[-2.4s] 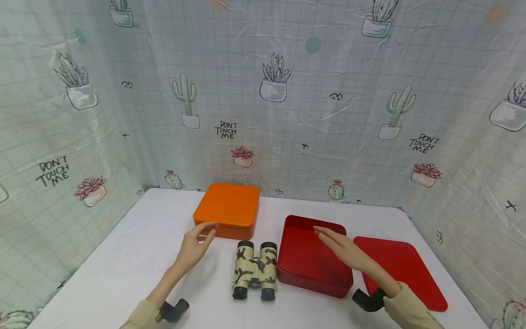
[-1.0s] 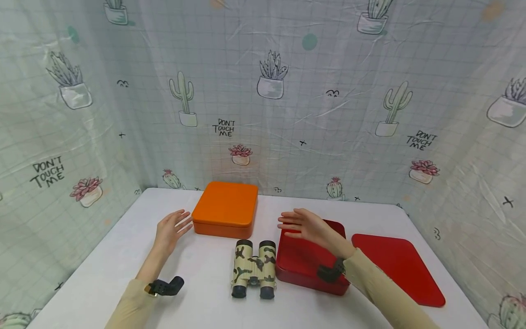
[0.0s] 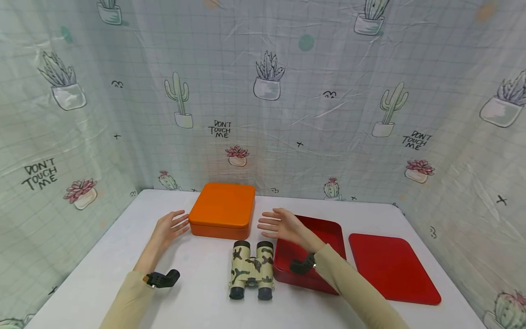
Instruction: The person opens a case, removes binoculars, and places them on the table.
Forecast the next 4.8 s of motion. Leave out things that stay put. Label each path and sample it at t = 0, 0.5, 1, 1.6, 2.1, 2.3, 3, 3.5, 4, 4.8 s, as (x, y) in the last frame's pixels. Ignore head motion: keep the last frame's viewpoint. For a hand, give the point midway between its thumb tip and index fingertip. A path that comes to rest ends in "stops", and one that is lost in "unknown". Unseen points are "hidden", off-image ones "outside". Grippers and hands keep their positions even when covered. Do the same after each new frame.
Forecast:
left hand: (176, 210) (179, 209) (178, 211) (179, 211) (182, 213) (185, 214) (189, 215) stops
right hand: (266, 212) (262, 213) (258, 216) (258, 214) (253, 216) (251, 218) stops

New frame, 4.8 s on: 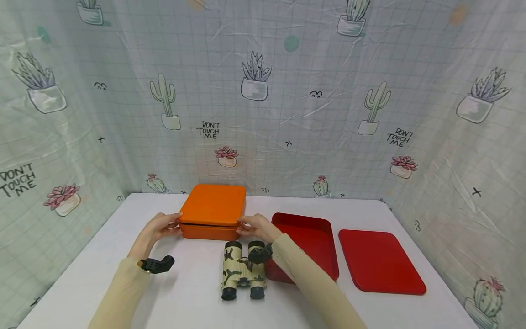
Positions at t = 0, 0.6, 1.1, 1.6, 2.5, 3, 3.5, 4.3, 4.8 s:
orange square lid: (213, 204) (213, 204) (213, 203) (214, 203) (214, 200) (214, 200) (211, 201) (202, 206) (195, 211)
left hand: (177, 219) (179, 218) (177, 217) (180, 216) (180, 214) (178, 214) (175, 216) (165, 224) (157, 232)
right hand: (239, 221) (238, 220) (236, 220) (237, 218) (238, 215) (239, 217) (237, 219) (231, 222) (228, 227)

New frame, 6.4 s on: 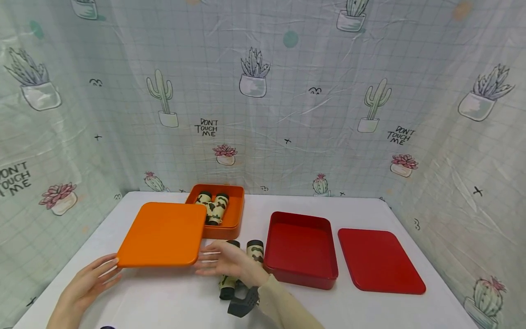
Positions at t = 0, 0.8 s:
orange square lid: (164, 233) (149, 240)
left hand: (113, 261) (93, 272)
right hand: (200, 249) (184, 258)

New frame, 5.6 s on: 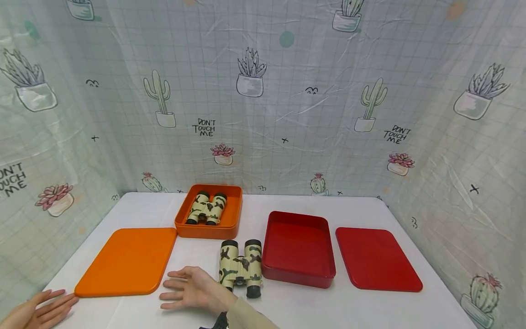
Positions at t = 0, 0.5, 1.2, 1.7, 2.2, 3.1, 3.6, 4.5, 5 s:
right hand: (168, 275) (178, 268) (199, 255) (209, 246) (219, 241) (234, 232) (232, 227) (228, 222) (226, 224)

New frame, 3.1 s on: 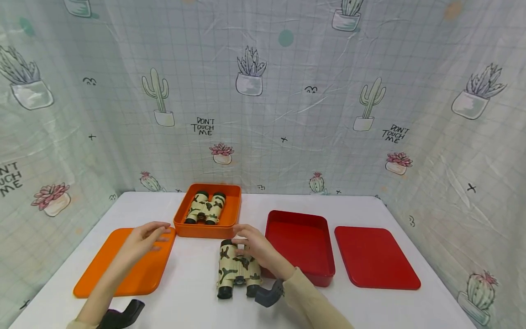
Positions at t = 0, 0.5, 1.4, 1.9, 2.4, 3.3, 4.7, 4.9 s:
left hand: (166, 227) (192, 223) (208, 218) (204, 216) (204, 212) stops
right hand: (233, 231) (231, 226) (227, 222) (226, 223) (224, 232) unknown

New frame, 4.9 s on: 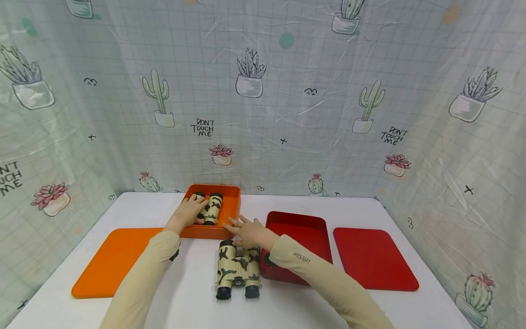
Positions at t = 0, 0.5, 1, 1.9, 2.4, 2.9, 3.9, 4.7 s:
camouflage binoculars: (205, 208) (205, 207) (203, 205) (201, 201) (196, 202) (191, 211) (190, 239) (188, 261)
left hand: (205, 212) (205, 211) (203, 208) (202, 205) (198, 207) (194, 217) (191, 244) (191, 267)

